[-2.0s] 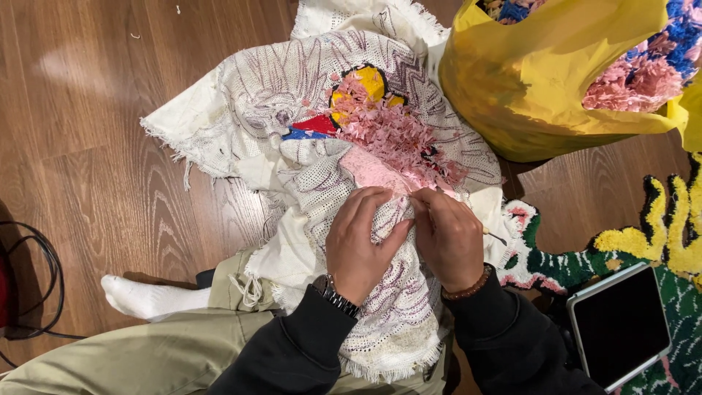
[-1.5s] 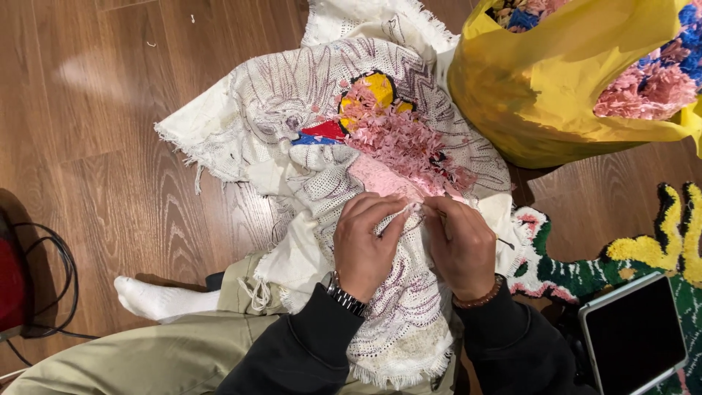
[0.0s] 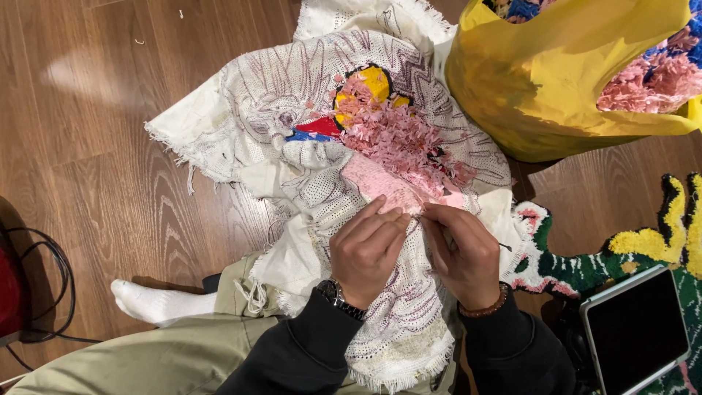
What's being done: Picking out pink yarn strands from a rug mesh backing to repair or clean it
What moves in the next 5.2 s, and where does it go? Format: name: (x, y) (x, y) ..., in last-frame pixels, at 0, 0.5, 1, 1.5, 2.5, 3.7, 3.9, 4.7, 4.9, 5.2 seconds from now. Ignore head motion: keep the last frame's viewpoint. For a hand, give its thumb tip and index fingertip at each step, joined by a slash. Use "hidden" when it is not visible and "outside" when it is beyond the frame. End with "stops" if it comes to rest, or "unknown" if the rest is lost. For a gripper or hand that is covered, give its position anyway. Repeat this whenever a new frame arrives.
right hand: (431, 219)/(425, 214) (430, 218)/(423, 212) (440, 202)/(439, 198) (427, 220)/(421, 216) (420, 225)/(412, 205) (413, 232)/(413, 227) (417, 233)/(417, 227) (425, 225)/(416, 219) stops

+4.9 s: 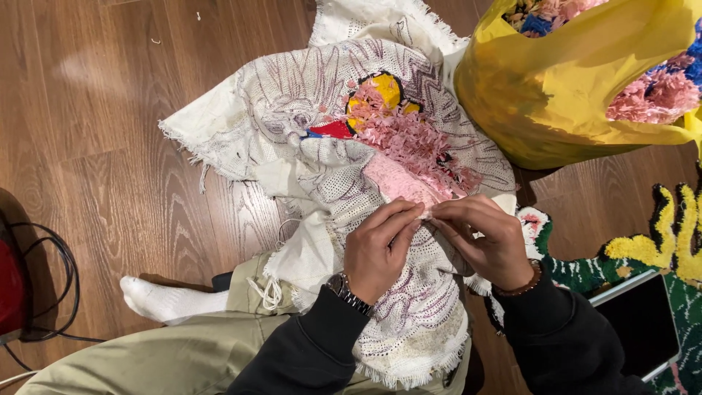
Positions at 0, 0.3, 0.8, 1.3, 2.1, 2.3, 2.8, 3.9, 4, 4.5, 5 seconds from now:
thin metal-tipped picking tool: hidden hidden hidden (491, 214) (511, 198) (515, 194) (518, 193) hidden hidden (476, 211) (480, 214)
left hand: (415, 223)/(420, 210) (416, 223)/(421, 209) (416, 222)/(422, 210) (418, 222)/(423, 209) (432, 223)/(419, 215) (432, 222)/(419, 214) (434, 224)/(420, 214) (430, 224)/(417, 212) (430, 221)/(419, 214) (423, 226)/(422, 219) (422, 228)/(431, 222)
right hand: (440, 223)/(432, 215) (437, 221)/(431, 217) (438, 220)/(430, 221) (439, 222)/(432, 221) (454, 213)/(443, 207) (456, 213)/(447, 208) (457, 212)/(447, 207) (444, 210)/(434, 202) (443, 209)/(435, 203) (449, 205)/(442, 197) (449, 208)/(443, 192)

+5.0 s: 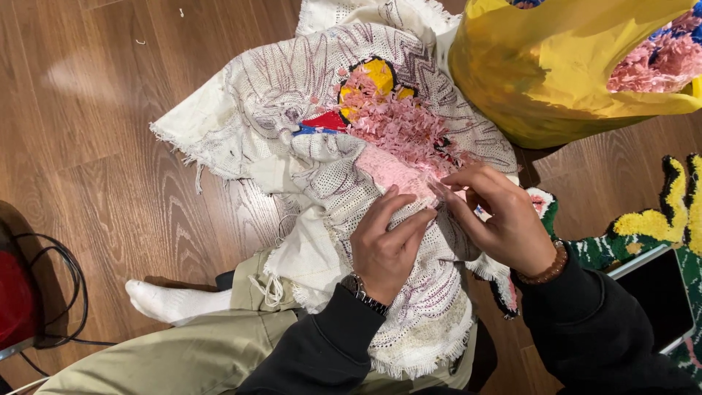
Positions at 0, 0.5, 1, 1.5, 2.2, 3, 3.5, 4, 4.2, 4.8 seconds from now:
thin metal-tipped picking tool: (480, 202) (480, 207) (479, 212) (482, 189) (483, 203) (483, 205) (483, 203) (484, 204) (485, 205) (505, 192)
left hand: (422, 219)/(431, 213) (418, 216)/(415, 201) (417, 214)/(421, 206) (417, 216)/(419, 206) (421, 220)/(427, 213) (421, 220)/(427, 213) (417, 216)/(421, 205) stops
right hand: (448, 198)/(441, 181) (435, 217)/(424, 201) (438, 209)/(435, 207) (449, 183)/(444, 159) (457, 199)/(445, 186) (451, 207)/(442, 200) (454, 204)/(444, 197) (455, 205)/(440, 199) (451, 208)/(441, 202) (458, 203)/(442, 196)

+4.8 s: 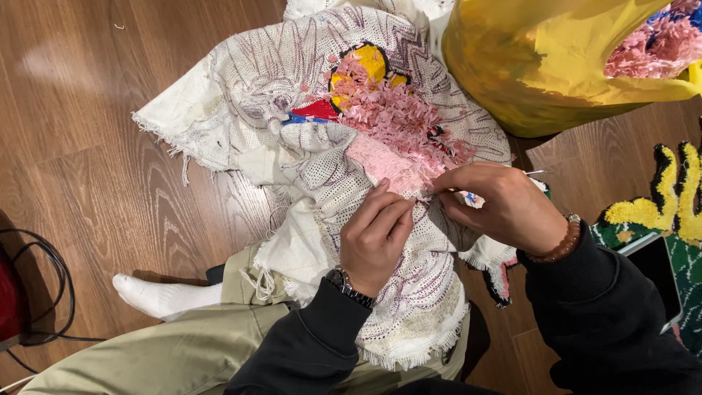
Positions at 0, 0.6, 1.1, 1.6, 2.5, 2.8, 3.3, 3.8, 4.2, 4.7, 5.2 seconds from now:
thin metal-tipped picking tool: (500, 187) (498, 190) (499, 187) (501, 190) (471, 208) (462, 213) (474, 195) (470, 199) (476, 199) (482, 199) (474, 200)
left hand: (407, 209)/(411, 203) (406, 209)/(408, 203) (406, 210)/(407, 203) (406, 211)/(407, 203) (406, 211)/(406, 203) (404, 210)/(404, 203) (404, 211)/(403, 205) (404, 211)/(403, 205) (408, 210)/(411, 198) (408, 209)/(409, 196) (419, 214)/(404, 186)
right hand: (452, 197)/(435, 190) (446, 205)/(434, 198) (448, 199)/(431, 190) (446, 209)/(433, 201) (428, 205)/(418, 187) (435, 207)/(420, 200) (434, 190)/(435, 188) (427, 202)/(419, 184) (427, 203)/(412, 192) (448, 193)/(449, 187) (439, 201)/(434, 191)

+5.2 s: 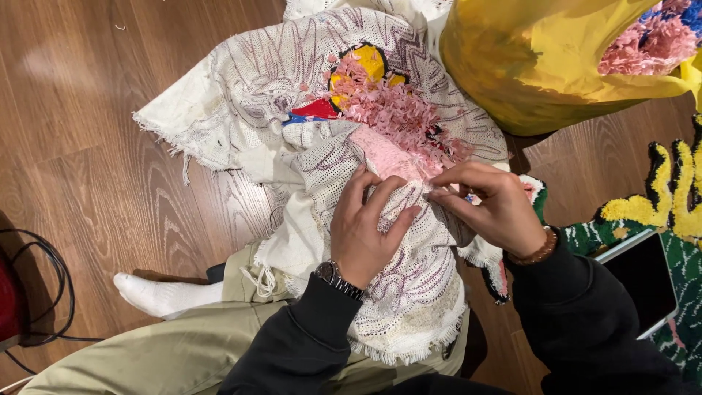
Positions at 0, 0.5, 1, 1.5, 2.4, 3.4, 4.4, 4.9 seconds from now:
thin metal-tipped picking tool: (472, 195) (474, 192) (450, 201) (468, 190) hidden (481, 189) hidden hidden
left hand: (417, 209)/(403, 182) (420, 215)/(402, 182) (434, 237)/(404, 182) (430, 233)/(403, 183) (410, 215)/(395, 192) (413, 224)/(404, 208) (388, 205)/(388, 198) (386, 205)/(388, 198)
right hand: (437, 197)/(432, 187) (445, 195)/(443, 191) (423, 204)/(418, 197) (439, 190)/(436, 184) (425, 199)/(427, 193) (449, 179)/(448, 166) (416, 211)/(409, 201) (415, 214)/(409, 203)

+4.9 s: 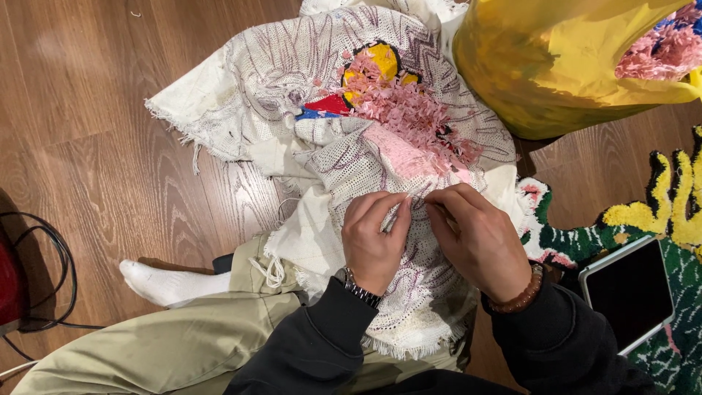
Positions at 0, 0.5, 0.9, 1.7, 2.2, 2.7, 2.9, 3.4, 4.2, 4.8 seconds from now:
thin metal-tipped picking tool: hidden hidden hidden hidden hidden (518, 167) (518, 154) (518, 138) (515, 131) (513, 128)
left hand: (402, 204)/(404, 197) (403, 203)/(404, 196) (404, 205)/(406, 197) (421, 193)/(414, 172) (419, 192)/(424, 178) stops
right hand: (433, 214)/(427, 203) (433, 213)/(425, 202) (431, 211)/(425, 201) (456, 191)/(454, 182) (457, 194)/(451, 180) (456, 183)/(446, 180) (455, 181)/(447, 178) stops

